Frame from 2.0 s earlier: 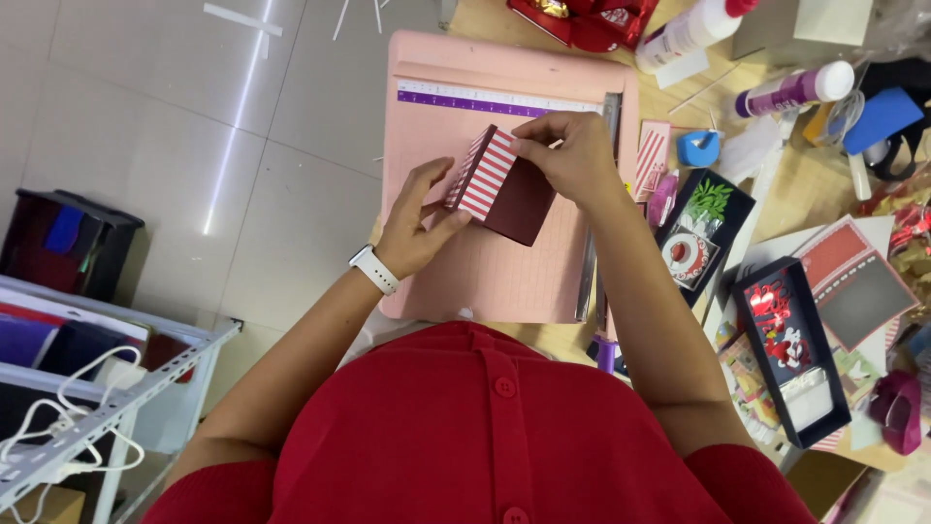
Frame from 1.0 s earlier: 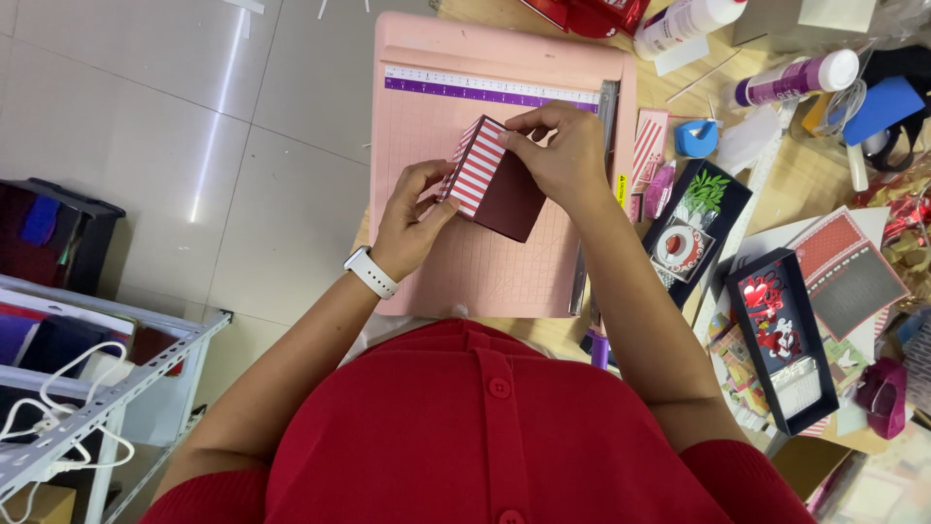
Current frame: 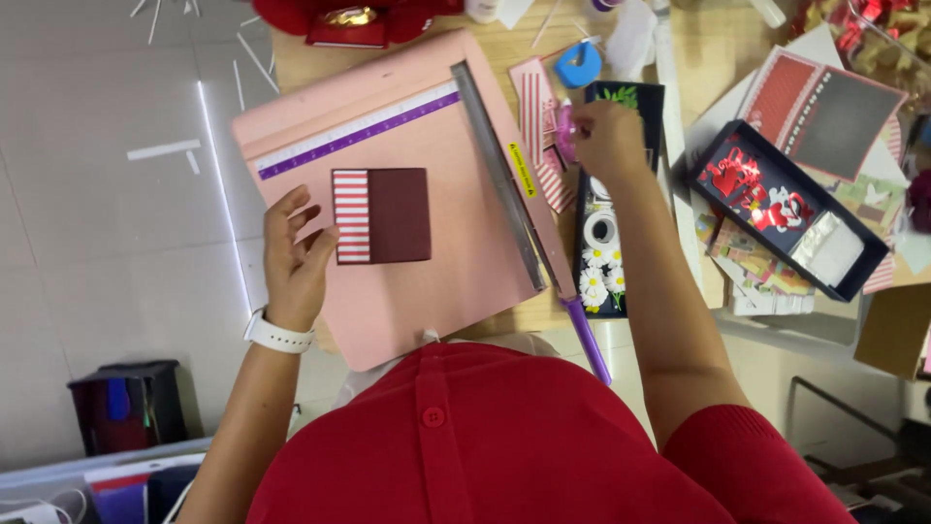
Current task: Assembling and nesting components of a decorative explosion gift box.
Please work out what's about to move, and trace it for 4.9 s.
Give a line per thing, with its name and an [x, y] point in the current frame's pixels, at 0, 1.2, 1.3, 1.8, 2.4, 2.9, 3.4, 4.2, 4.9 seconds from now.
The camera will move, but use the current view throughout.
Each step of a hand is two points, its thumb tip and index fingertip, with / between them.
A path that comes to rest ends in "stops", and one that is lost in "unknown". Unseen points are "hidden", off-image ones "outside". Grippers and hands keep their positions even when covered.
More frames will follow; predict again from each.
maroon box with striped heart lid: [381, 215] [381, 215] [381, 215] [394, 212] [365, 226] stops
narrow cross-striped paper strip: [351, 215] [351, 215] [351, 215] [369, 181] [329, 210] [364, 208] [390, 238] [396, 230] [360, 216]
wider cross-striped paper strip: [550, 186] [550, 186] [550, 186] [544, 164] [566, 140] [420, 219] [413, 226] [426, 223] [564, 192]
left hand: [335, 231]/[304, 192] [413, 242]/[342, 169] [439, 238]/[372, 153] [417, 256]/[398, 153] [343, 225]/[315, 201] [352, 215]/[351, 201] [384, 239]/[398, 229] [388, 240]/[398, 227] [340, 227]/[332, 219]
right hand: [573, 126]/[566, 122] [546, 192]/[532, 152] [539, 186]/[537, 155] [547, 166]/[552, 152] [587, 134]/[590, 123] [450, 189]/[455, 172] [432, 194]/[438, 177] [449, 187]/[451, 169] [523, 133]/[532, 117]

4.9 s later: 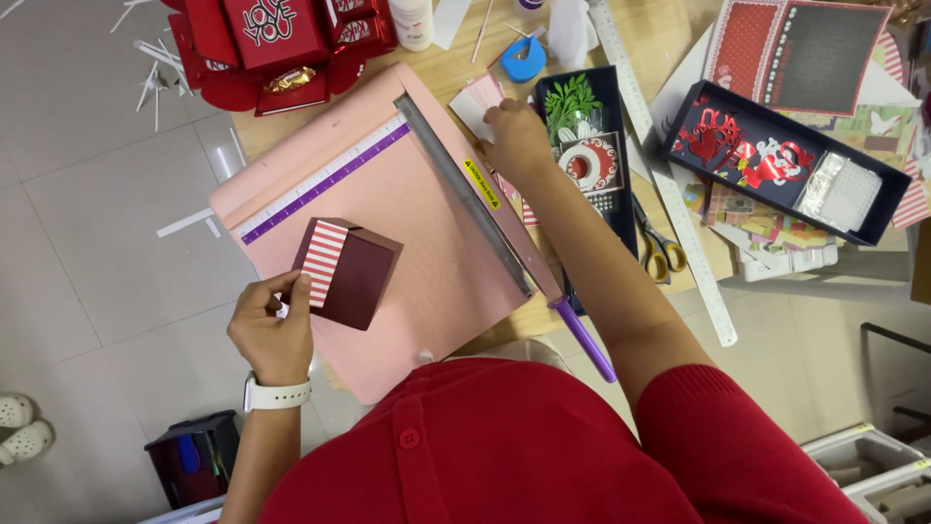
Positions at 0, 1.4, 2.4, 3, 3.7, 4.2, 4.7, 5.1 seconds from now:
maroon box with striped heart lid: [349, 274] [349, 274] [349, 274] [351, 269] [357, 269] [351, 236] [348, 244] [356, 240]
narrow cross-striped paper strip: [323, 263] [273, 309] [298, 264] [264, 273] [243, 336] [329, 326] [347, 323] [437, 233]
lengthwise-striped paper strip: [487, 99] [449, 193] [376, 180] [497, 103] [480, 116] stops
left hand: [309, 277]/[298, 272] [325, 299]/[288, 280] [316, 274]/[298, 255] [328, 281]/[297, 266] [299, 309]/[285, 285] [358, 314]/[285, 269] [369, 311]/[273, 250] [377, 306]/[283, 249]
right hand: [485, 141]/[491, 124] [462, 189]/[463, 181] [382, 186]/[385, 172] [509, 96]/[505, 84] [352, 241]/[340, 213] [408, 253]/[405, 226] [409, 245]/[416, 239] [490, 197]/[497, 199]

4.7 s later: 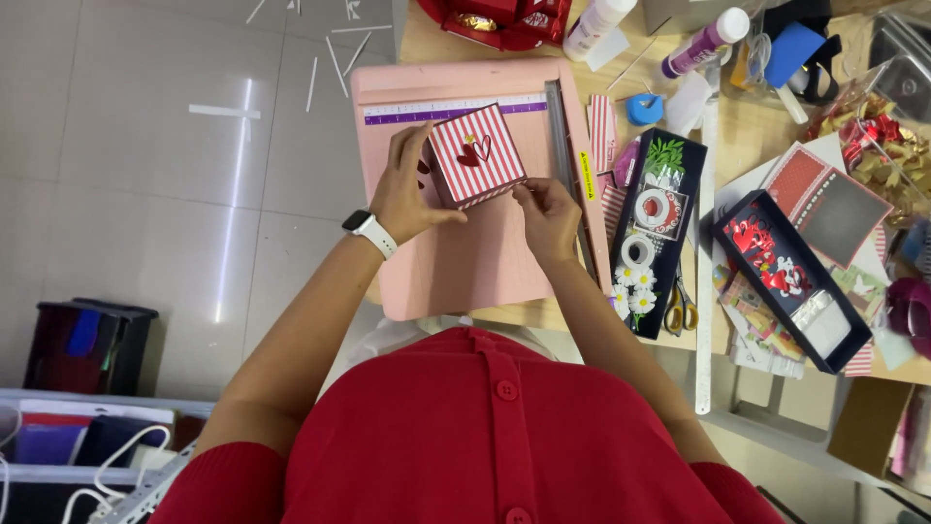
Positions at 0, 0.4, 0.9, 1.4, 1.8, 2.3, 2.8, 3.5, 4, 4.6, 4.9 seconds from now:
maroon box with striped heart lid: [474, 157] [479, 159] [479, 151] [488, 150] [565, 74] outside [486, 143] [479, 178] stops
narrow cross-striped paper strip: [492, 195] [577, 162] [607, 134] hidden hidden hidden hidden hidden hidden hidden hidden
red explosion box with I LOVE YOU lettering: [492, 17] [492, 17] [492, 17] [492, 17] [492, 17] [492, 17] [492, 17] [492, 17] outside outside outside
left hand: [468, 218]/[431, 120] [473, 219]/[437, 125] [474, 218]/[425, 129] [492, 213]/[437, 136] [439, 232]/[392, 177] [360, 247]/[351, 225] [362, 225]/[359, 222] [388, 27]/[369, 18] outside outside [366, 18]/outside
right hand: [518, 185]/[526, 184] [597, 182]/[602, 185] [597, 168]/[625, 150] [488, 195]/[545, 122] [547, 132]/[654, 53] [636, 44]/outside [474, 207]/[559, 124] outside [554, 14]/[580, 12] outside [597, 15]/outside

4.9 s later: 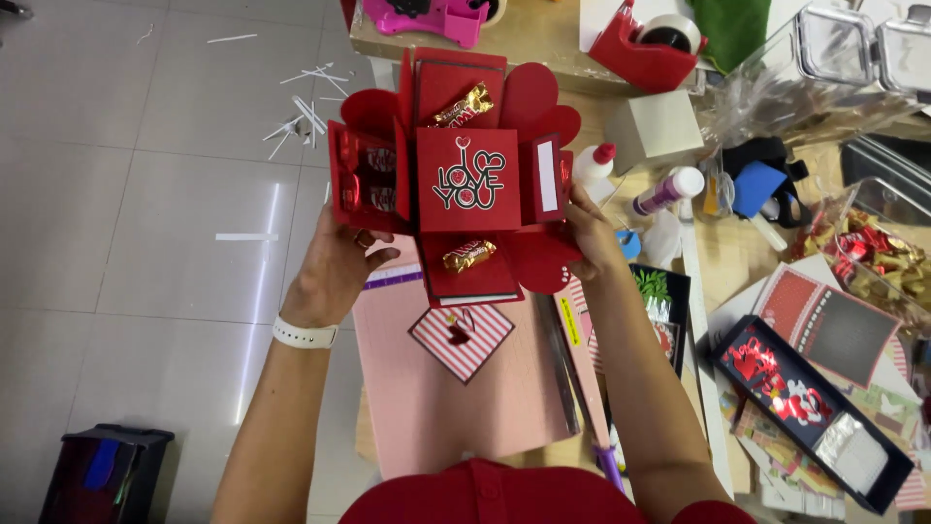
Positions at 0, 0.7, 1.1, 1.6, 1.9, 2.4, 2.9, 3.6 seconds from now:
red explosion box with I LOVE YOU lettering: [467, 179] [442, 310] [431, 333] [478, 364] [485, 364] [484, 313] [475, 139] [472, 142]
left hand: [323, 272]/[362, 195] [399, 394]/[393, 330] [396, 398]/[382, 361] [459, 483]/[460, 396] [467, 473]/[461, 391] [386, 316]/[427, 280] [404, 127]/[423, 124] [338, 180]/[329, 166]
right hand: [551, 200]/[553, 163] [550, 303]/[548, 258] [544, 415]/[522, 317] [565, 333]/[541, 315] [568, 347]/[555, 330] [619, 289]/[550, 259] [548, 124]/[516, 133] [589, 238]/[583, 210]

